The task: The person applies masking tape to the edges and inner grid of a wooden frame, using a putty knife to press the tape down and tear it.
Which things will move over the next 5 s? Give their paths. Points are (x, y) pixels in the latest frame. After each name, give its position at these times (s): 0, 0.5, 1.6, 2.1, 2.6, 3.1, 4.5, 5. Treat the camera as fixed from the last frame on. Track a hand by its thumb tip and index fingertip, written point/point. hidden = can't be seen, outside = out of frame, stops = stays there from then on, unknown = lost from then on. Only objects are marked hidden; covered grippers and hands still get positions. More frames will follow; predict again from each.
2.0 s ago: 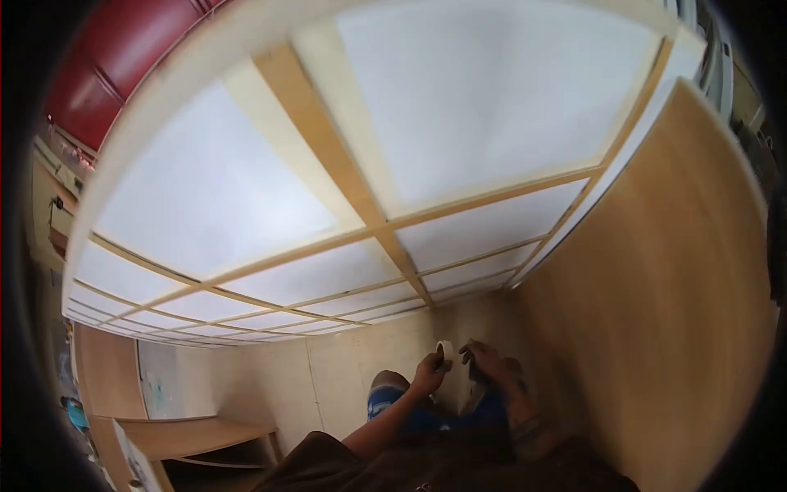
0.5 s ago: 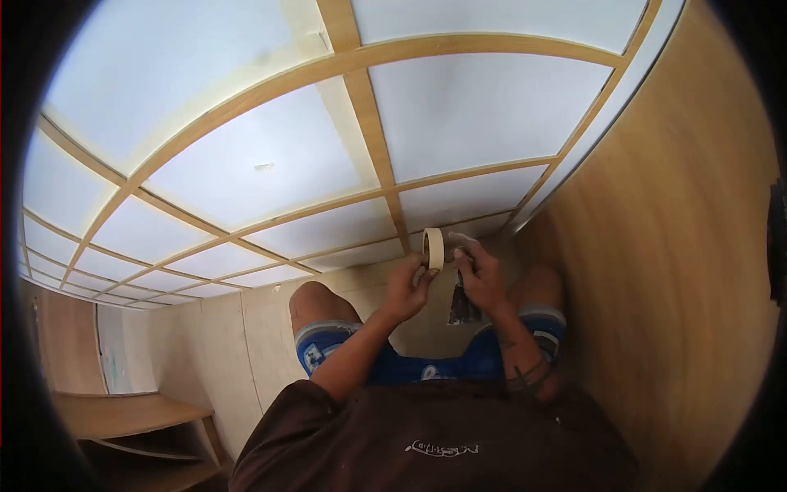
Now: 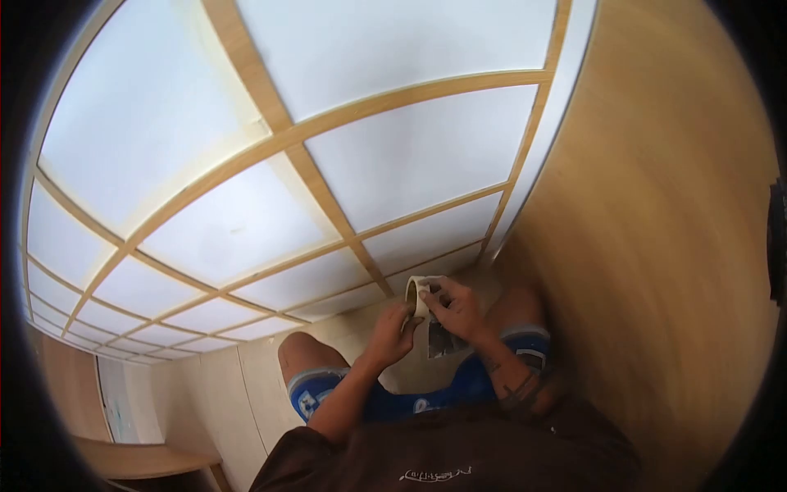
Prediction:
roll of masking tape: (417, 298) (419, 296) (414, 302) (420, 304) (347, 234) (330, 240) (334, 257) (331, 257)
metal putty knife: (443, 336) (442, 334) (446, 328) (464, 329) (429, 321) (311, 68) outside outside
left hand: (418, 319)/(415, 309) (419, 316)/(416, 307) (417, 323)/(415, 304) (426, 329)/(421, 308) (375, 300)/(349, 282) (328, 244)/(340, 251) (346, 248)/(357, 251) (340, 248)/(354, 254)
right hand: (426, 293)/(424, 279) (429, 291)/(432, 287) (426, 284)/(427, 275) (425, 276)/(426, 269) (291, 124)/(293, 114) outside outside outside

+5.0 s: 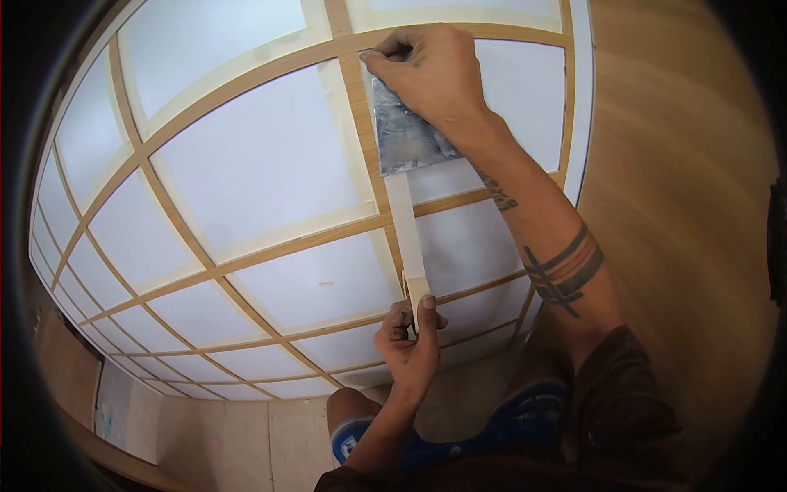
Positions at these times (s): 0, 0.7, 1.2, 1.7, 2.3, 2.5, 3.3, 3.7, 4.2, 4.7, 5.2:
roll of masking tape: (416, 303) (417, 300) (417, 298) (420, 297) (417, 296) (417, 296) (418, 280) stops
metal putty knife: (413, 128) (413, 123) (413, 123) (417, 121) (421, 118) (425, 119) (438, 155) (462, 268) (481, 187) (397, 58) (416, 81)
left hand: (425, 295)/(431, 303) (426, 293)/(431, 301) (428, 291)/(434, 299) (431, 289)/(435, 298) (429, 289)/(434, 296) (428, 287)/(433, 294) (421, 262)/(432, 280) (414, 261)/(427, 277) stops
right hand: (371, 59)/(384, 54) (370, 57)/(381, 53) (370, 58)/(383, 53) (368, 56)/(380, 51) (369, 61)/(400, 60) (369, 63)/(406, 67) (379, 59)/(411, 99) (373, 228)/(449, 224) (442, 132)/(454, 129) (430, 70)/(416, 53) (423, 127)/(409, 105)

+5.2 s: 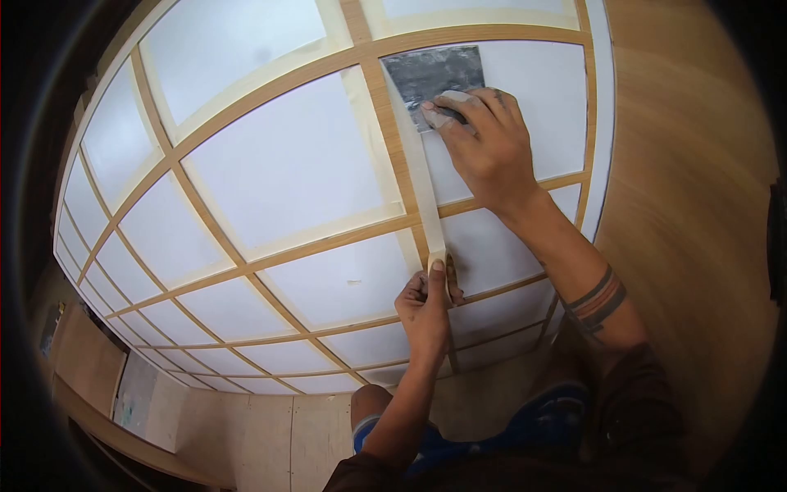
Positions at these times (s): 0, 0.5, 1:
roll of masking tape: (441, 277) (444, 275) (468, 279)
left hand: (437, 259)/(450, 276) (443, 258)/(455, 275) (467, 259)/(477, 276)
right hand: (445, 130)/(431, 108) (442, 138)/(430, 119) (447, 142)/(435, 124)

